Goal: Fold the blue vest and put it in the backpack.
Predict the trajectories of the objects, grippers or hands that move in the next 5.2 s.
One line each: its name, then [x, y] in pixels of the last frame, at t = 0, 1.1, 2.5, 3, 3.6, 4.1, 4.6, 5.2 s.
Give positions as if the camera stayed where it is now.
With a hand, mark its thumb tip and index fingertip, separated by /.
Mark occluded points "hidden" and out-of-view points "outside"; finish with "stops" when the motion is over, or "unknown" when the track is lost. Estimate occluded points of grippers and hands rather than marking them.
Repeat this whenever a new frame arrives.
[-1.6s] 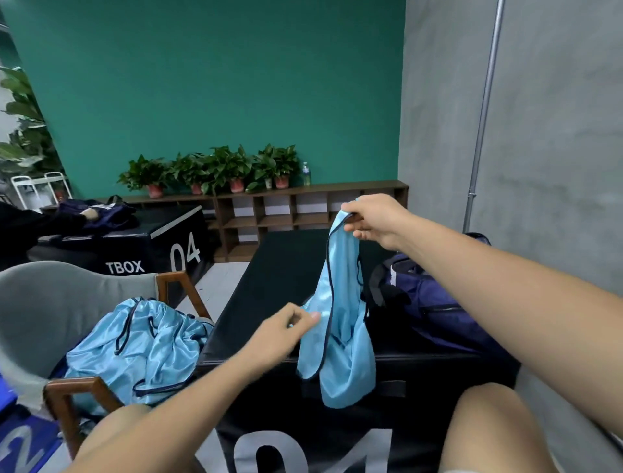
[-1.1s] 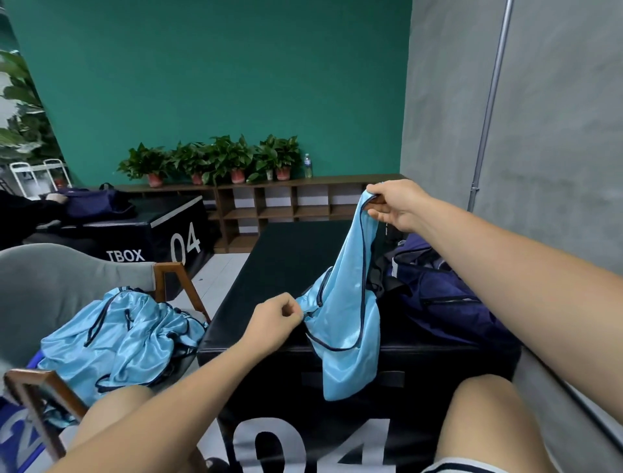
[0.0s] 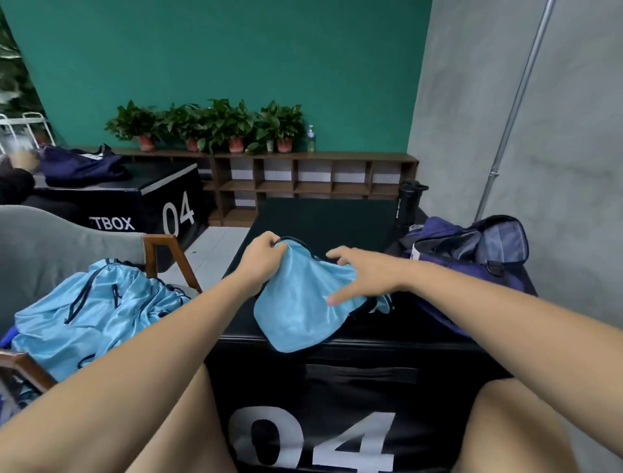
light blue vest with black trim: [304, 295] [347, 311] [342, 279] [340, 292] [334, 303] [330, 314] [319, 326] [321, 322]
left hand: [281, 245]/[278, 253] [307, 299]/[300, 295] [334, 283]/[320, 266] [295, 180]/[287, 169] [289, 214]/[282, 199] [304, 187]/[292, 200] [287, 174]/[295, 180] [294, 180]/[301, 178]
right hand: [328, 303]/[328, 256] [347, 250]/[346, 243] [351, 137]/[360, 145] [332, 168]/[347, 180] [315, 184]/[325, 192] [323, 205]/[343, 215] [348, 313]/[361, 298] [339, 447]/[368, 428]

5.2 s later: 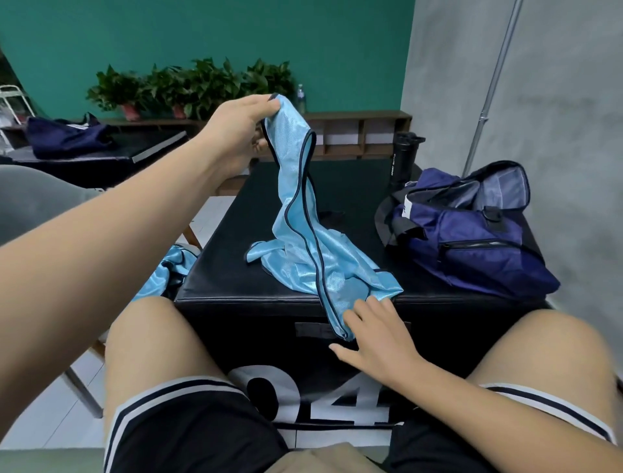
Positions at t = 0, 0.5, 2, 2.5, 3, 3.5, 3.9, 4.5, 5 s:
light blue vest with black trim: [311, 244] [301, 236] [271, 149] [266, 150] [279, 221] [289, 237] [298, 247] [297, 258] [285, 230]
left hand: [278, 107]/[285, 106] [248, 98]/[247, 89] outside outside [159, 45]/[151, 52] [226, 138]/[224, 141] [253, 170]/[255, 171] [269, 189]/[263, 179] [325, 251]/[326, 242]
right hand: [333, 347]/[357, 331] [373, 291]/[380, 290] outside outside [351, 39]/[354, 38] [334, 137]/[335, 135] [340, 170]/[341, 167] [340, 176]/[344, 169] [347, 231]/[344, 216]

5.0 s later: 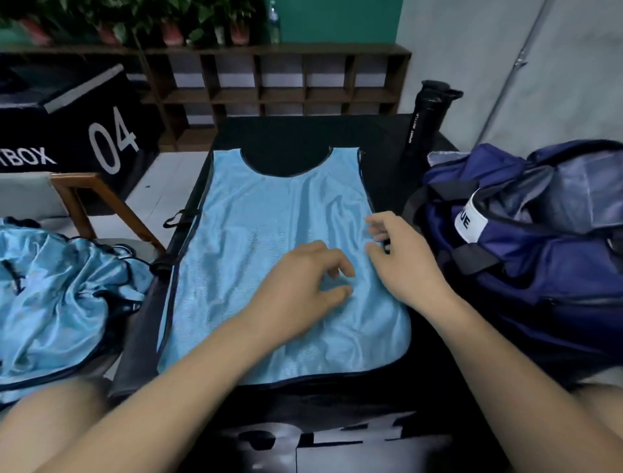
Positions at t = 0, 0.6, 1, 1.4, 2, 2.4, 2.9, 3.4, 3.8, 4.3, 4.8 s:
light blue vest with black trim: [282, 258] [290, 268] [297, 229] [300, 241] [302, 240] [289, 271] [291, 271] [293, 275] [294, 279] [294, 278] [296, 271]
left hand: [348, 293]/[350, 278] [395, 351]/[386, 351] [306, 269]/[312, 270] [298, 260]/[295, 255] [325, 286]/[333, 281] [398, 361]/[410, 336] [193, 304]/[195, 276] [173, 323]/[161, 308] [198, 255]/[180, 252] [203, 233]/[187, 245] [222, 208]/[216, 204]
right hand: [372, 246]/[367, 223] [415, 260]/[396, 250] [402, 289]/[403, 289] [404, 320]/[393, 306] [434, 362]/[437, 364] [428, 354]/[428, 357] [413, 313]/[426, 294] [430, 323]/[436, 300] [388, 239]/[394, 241] [364, 225]/[386, 229] [357, 194]/[373, 190]

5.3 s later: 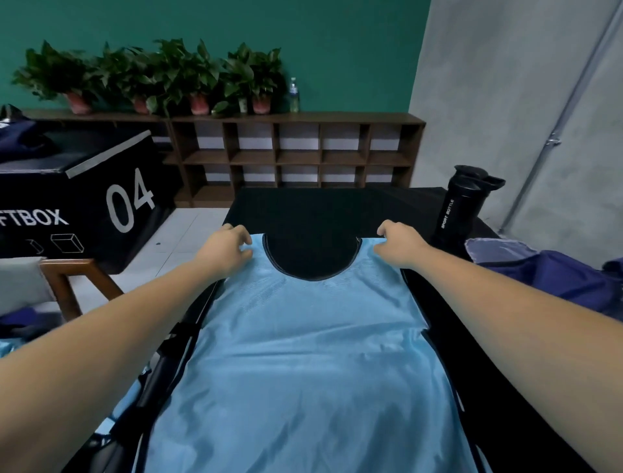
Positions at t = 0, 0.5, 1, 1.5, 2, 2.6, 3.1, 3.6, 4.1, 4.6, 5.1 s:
light blue vest with black trim: [310, 366] [311, 360] [311, 340] [309, 372] [315, 461] [323, 444] [318, 428] [309, 415] [304, 399] [314, 364] [328, 419]
left hand: [248, 250]/[246, 244] [259, 239]/[251, 235] [249, 196]/[238, 195] [227, 210]/[219, 208] [192, 369]/[182, 366] outside [165, 439]/[166, 440] [184, 397]/[184, 380] [240, 299]/[252, 297] [296, 276]/[308, 273] [308, 425]/[321, 417]
right hand: [380, 248]/[381, 235] [375, 245]/[379, 238] [382, 201]/[384, 196] [388, 210]/[392, 205] [444, 361]/[450, 370] outside [526, 470]/[467, 451] [469, 465]/[456, 466] outside outside outside/[434, 472]

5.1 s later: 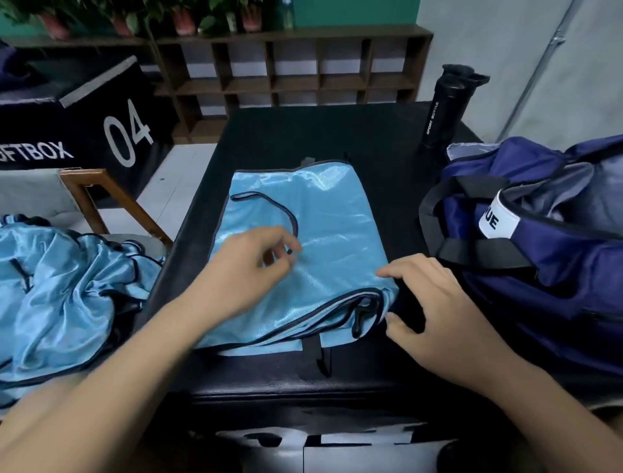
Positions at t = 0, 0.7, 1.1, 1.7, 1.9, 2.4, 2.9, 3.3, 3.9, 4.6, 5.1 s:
light blue vest with black trim: [304, 256] [292, 251] [295, 253] [299, 263] [299, 263] [296, 263] [294, 317] [295, 287] [293, 279] stops
left hand: [289, 260]/[299, 254] [299, 307]/[308, 301] [298, 308]/[308, 301] [259, 353]/[264, 329] [232, 365]/[236, 345] [217, 351]/[220, 344] [199, 333]/[194, 327] [218, 245]/[217, 245] [225, 228]/[222, 214] [282, 262]/[287, 231] [244, 238]/[252, 219]
right hand: [391, 318]/[378, 280] [371, 307]/[373, 273] [403, 319]/[383, 267] [373, 366]/[360, 331] [377, 359]/[367, 338] [399, 343]/[390, 337] [400, 331]/[378, 311] [367, 231]/[360, 210] [349, 219]/[349, 201] [336, 248]/[334, 220] [329, 237]/[334, 205]

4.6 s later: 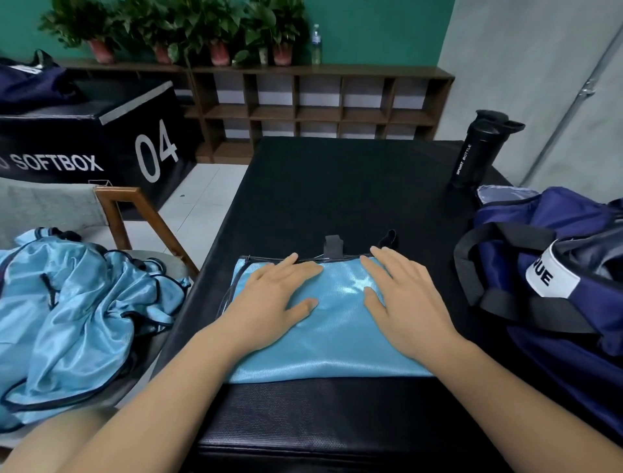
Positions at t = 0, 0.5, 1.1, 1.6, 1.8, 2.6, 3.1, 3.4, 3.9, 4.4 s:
light blue vest with black trim: [331, 320] [331, 320] [328, 314] [318, 312] [317, 313] [355, 316] [367, 318] [356, 309] stops
left hand: [313, 299]/[320, 266] [276, 270]/[284, 250] [254, 263]/[236, 260] [236, 260]/[227, 263] [232, 248]/[221, 246] [369, 237]/[377, 236] [355, 272]/[359, 260] [347, 349]/[342, 347] [324, 388]/[333, 365] [326, 342]/[322, 343]
right hand: [370, 287]/[368, 258] [365, 276]/[370, 243] [217, 386]/[241, 363] [230, 381]/[224, 362] [214, 340]/[228, 347] [398, 349]/[408, 369] [409, 346]/[415, 347] [380, 368]/[374, 339] [374, 392]/[376, 343] [394, 355]/[391, 345]

